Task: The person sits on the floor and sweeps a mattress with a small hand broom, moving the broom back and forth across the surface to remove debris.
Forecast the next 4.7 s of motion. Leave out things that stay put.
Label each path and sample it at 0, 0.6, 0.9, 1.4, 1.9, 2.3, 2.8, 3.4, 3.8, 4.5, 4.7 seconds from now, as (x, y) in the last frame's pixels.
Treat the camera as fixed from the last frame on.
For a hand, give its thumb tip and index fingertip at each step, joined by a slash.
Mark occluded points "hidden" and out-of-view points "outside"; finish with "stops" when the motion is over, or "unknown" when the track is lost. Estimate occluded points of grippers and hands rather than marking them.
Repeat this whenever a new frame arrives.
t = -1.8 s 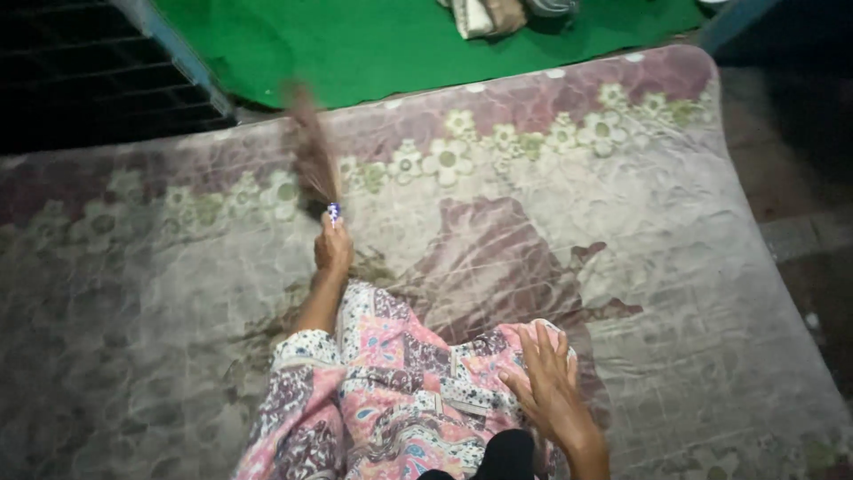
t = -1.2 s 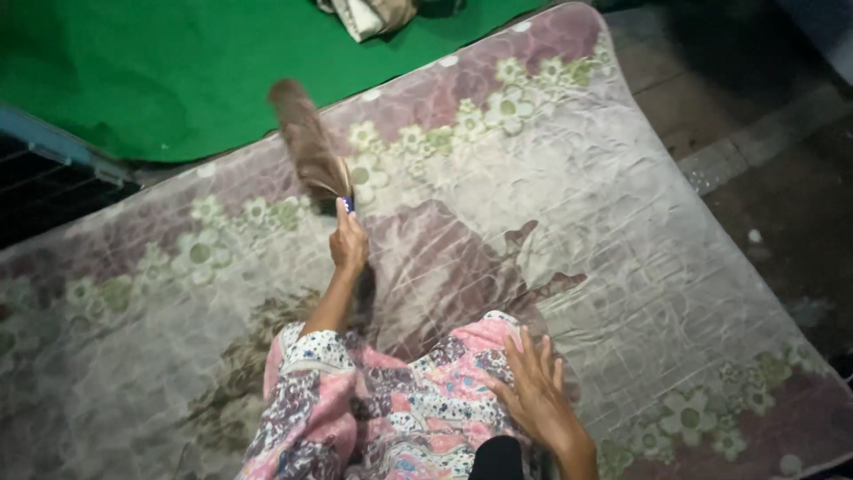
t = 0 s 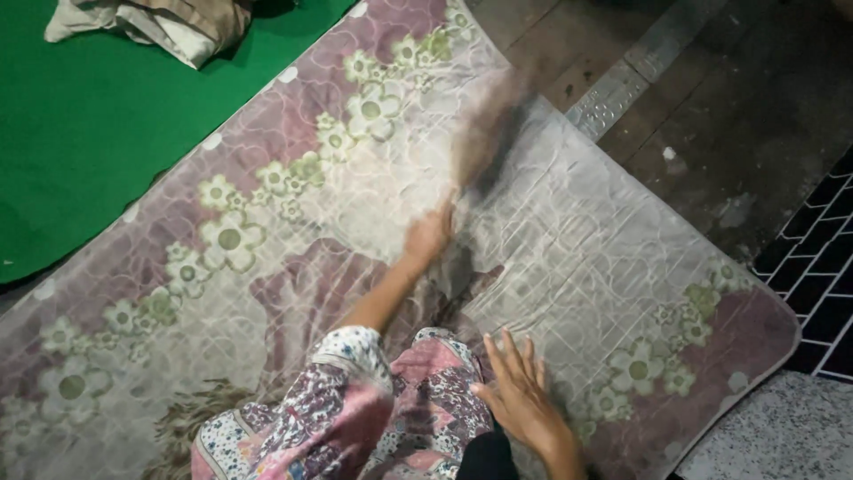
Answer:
small brown hand broom: (480, 140) (359, 88) (268, 130) (509, 185) (358, 243) (316, 236) (122, 308) outside outside outside (49, 397)
left hand: (446, 219)/(447, 200) (354, 188)/(345, 164) (304, 204)/(289, 185) (434, 223)/(429, 220) (288, 312)/(286, 290) (278, 335)/(273, 304) (176, 398)/(158, 377) outside outside outside (92, 475)/(77, 465)
right hand: (474, 387)/(488, 338) (480, 389)/(493, 340) (477, 392)/(490, 341) (471, 396)/(484, 342) (457, 396)/(464, 341) (423, 419)/(426, 364) (393, 452)/(390, 392) (353, 477)/(345, 414) (335, 479)/(318, 418) (302, 478)/(289, 416) (297, 471)/(283, 413)

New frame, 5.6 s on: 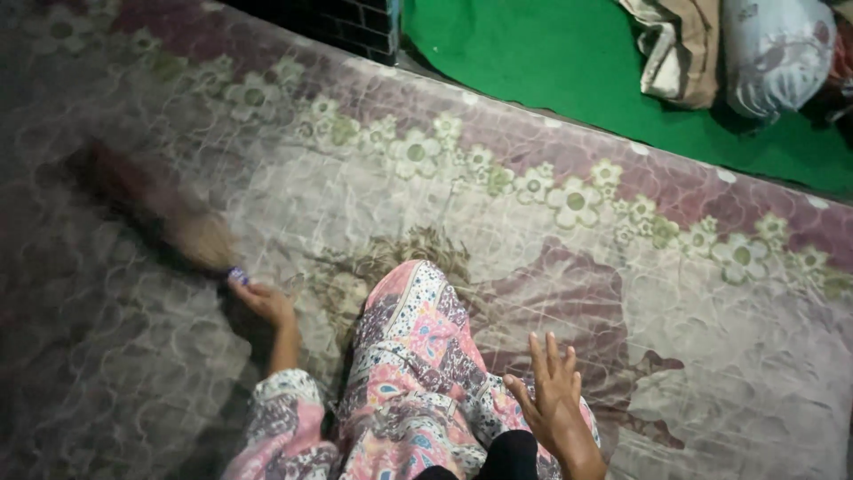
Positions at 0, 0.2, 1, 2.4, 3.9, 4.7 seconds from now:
small brown hand broom: (171, 220) (219, 237) (347, 133) (518, 302) (764, 426) (673, 187)
left hand: (252, 282)/(232, 274) (303, 268)/(287, 265) (286, 187)/(281, 164) (452, 265)/(465, 256) (651, 369)/(687, 373) (606, 225)/(606, 208)
right hand: (509, 379)/(532, 336) (509, 383)/(532, 339) (499, 355)/(519, 315) (522, 385)/(553, 345) (641, 471)/(676, 456) (638, 471)/(677, 455)

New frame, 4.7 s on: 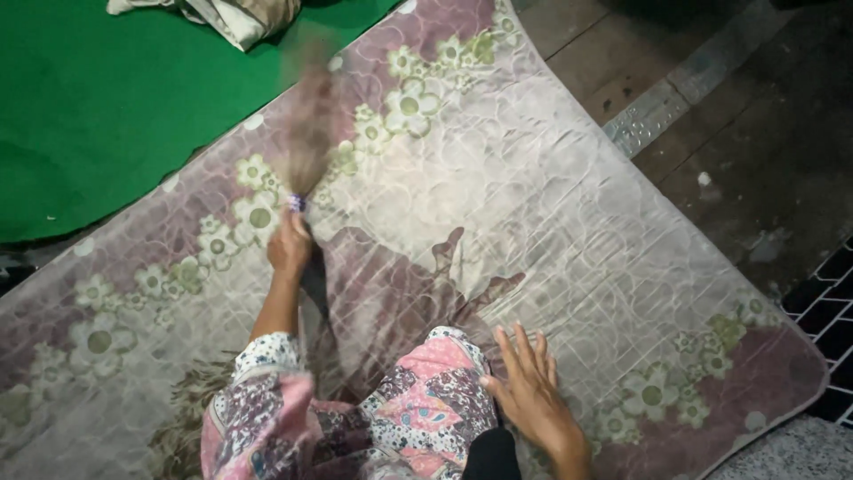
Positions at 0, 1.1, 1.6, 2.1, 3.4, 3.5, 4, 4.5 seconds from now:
small brown hand broom: (307, 133) (184, 258) (214, 279) (380, 266) (417, 91) (467, 119) (318, 85) (352, 95)
left hand: (303, 215)/(292, 201) (196, 345)/(183, 329) (200, 362)/(194, 344) (313, 323)/(312, 296) (426, 176)/(415, 157) (413, 209)/(415, 184) (323, 180)/(322, 182) (348, 185)/(334, 161)
right hand: (486, 381)/(500, 333) (417, 421)/(425, 362) (395, 441)/(397, 380) (420, 436)/(429, 377) (502, 396)/(519, 350) (494, 394)/(512, 346) (474, 392)/(489, 341) (471, 384)/(483, 334)

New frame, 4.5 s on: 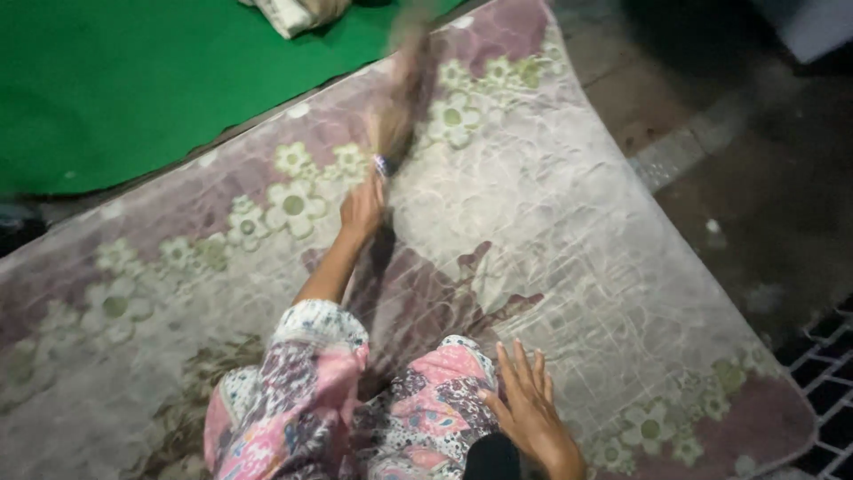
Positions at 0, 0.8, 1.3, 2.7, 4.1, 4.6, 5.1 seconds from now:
small brown hand broom: (397, 100) (269, 219) (145, 307) outside (106, 273) (323, 233) (427, 213)
left hand: (379, 185)/(369, 160) (226, 308)/(219, 288) (181, 376)/(159, 367) outside (164, 338)/(161, 336) (286, 298)/(281, 274) (363, 258)/(358, 233)
right hand: (483, 395)/(499, 348) (390, 438)/(393, 375) (364, 465)/(360, 401) (300, 429)/(296, 371) (367, 447)/(364, 387) (401, 440)/(405, 384) (440, 410)/(453, 356)

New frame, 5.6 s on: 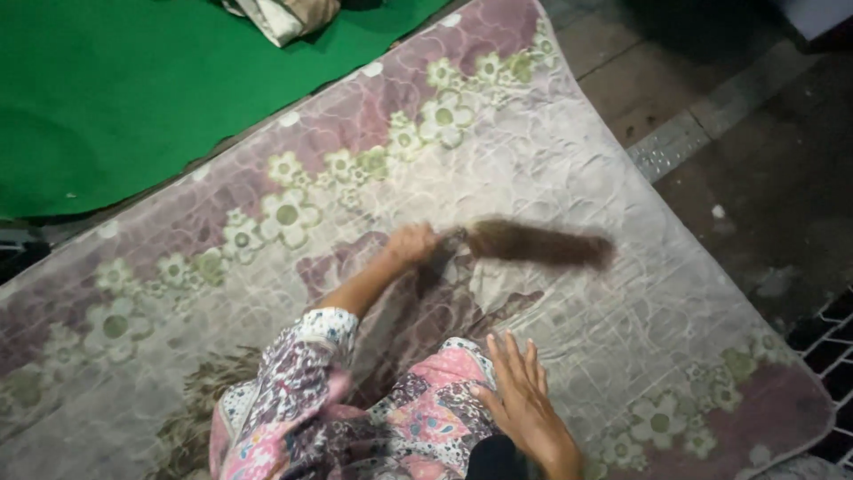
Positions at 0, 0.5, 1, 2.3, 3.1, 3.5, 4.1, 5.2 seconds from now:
small brown hand broom: (526, 244) (568, 256) (417, 181) (201, 311) outside outside outside (306, 285)
left hand: (433, 243)/(446, 230) (472, 247)/(489, 238) (346, 263)/(350, 235) (187, 401)/(181, 381) outside outside outside (252, 349)/(253, 325)
right hand: (478, 393)/(491, 340) (484, 385)/(500, 336) (476, 394)/(488, 344) outside/(360, 430) outside/(356, 431) outside/(357, 418) (344, 479)/(336, 416) (395, 454)/(390, 396)

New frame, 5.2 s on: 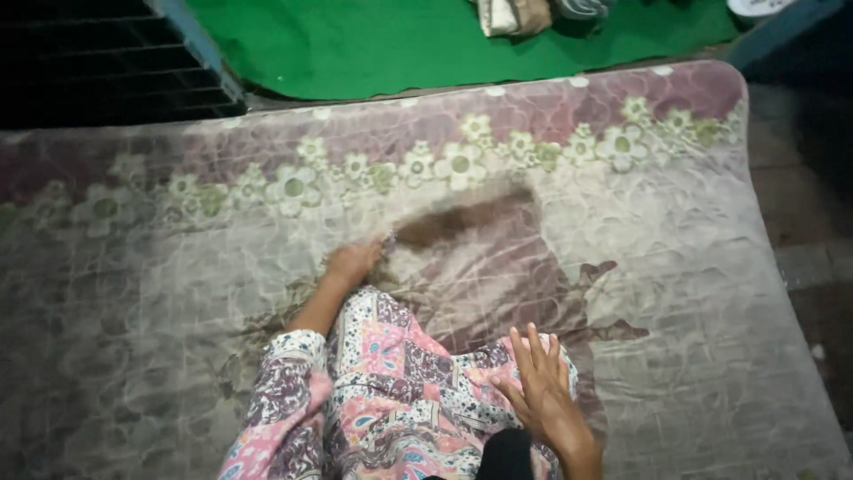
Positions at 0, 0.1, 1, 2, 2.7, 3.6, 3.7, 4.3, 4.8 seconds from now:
small brown hand broom: (446, 223) (346, 137) (601, 290) (702, 236) (643, 430) (705, 186) (719, 271) (528, 189) (352, 169)
left hand: (381, 253)/(387, 235) (371, 207)/(358, 190) (506, 251)/(538, 245) (599, 236)/(619, 221) (565, 347)/(588, 353) (656, 255)/(659, 233) (611, 274)/(636, 258) (451, 243)/(460, 223) (334, 255)/(333, 249)
right hand: (497, 383)/(511, 334) (508, 384)/(524, 337) (564, 379)/(587, 340) (595, 385)/(620, 352) (578, 388)/(609, 351) (601, 409)/(631, 377) (601, 401)/(628, 367) (566, 390)/(589, 349) (518, 400)/(535, 354)

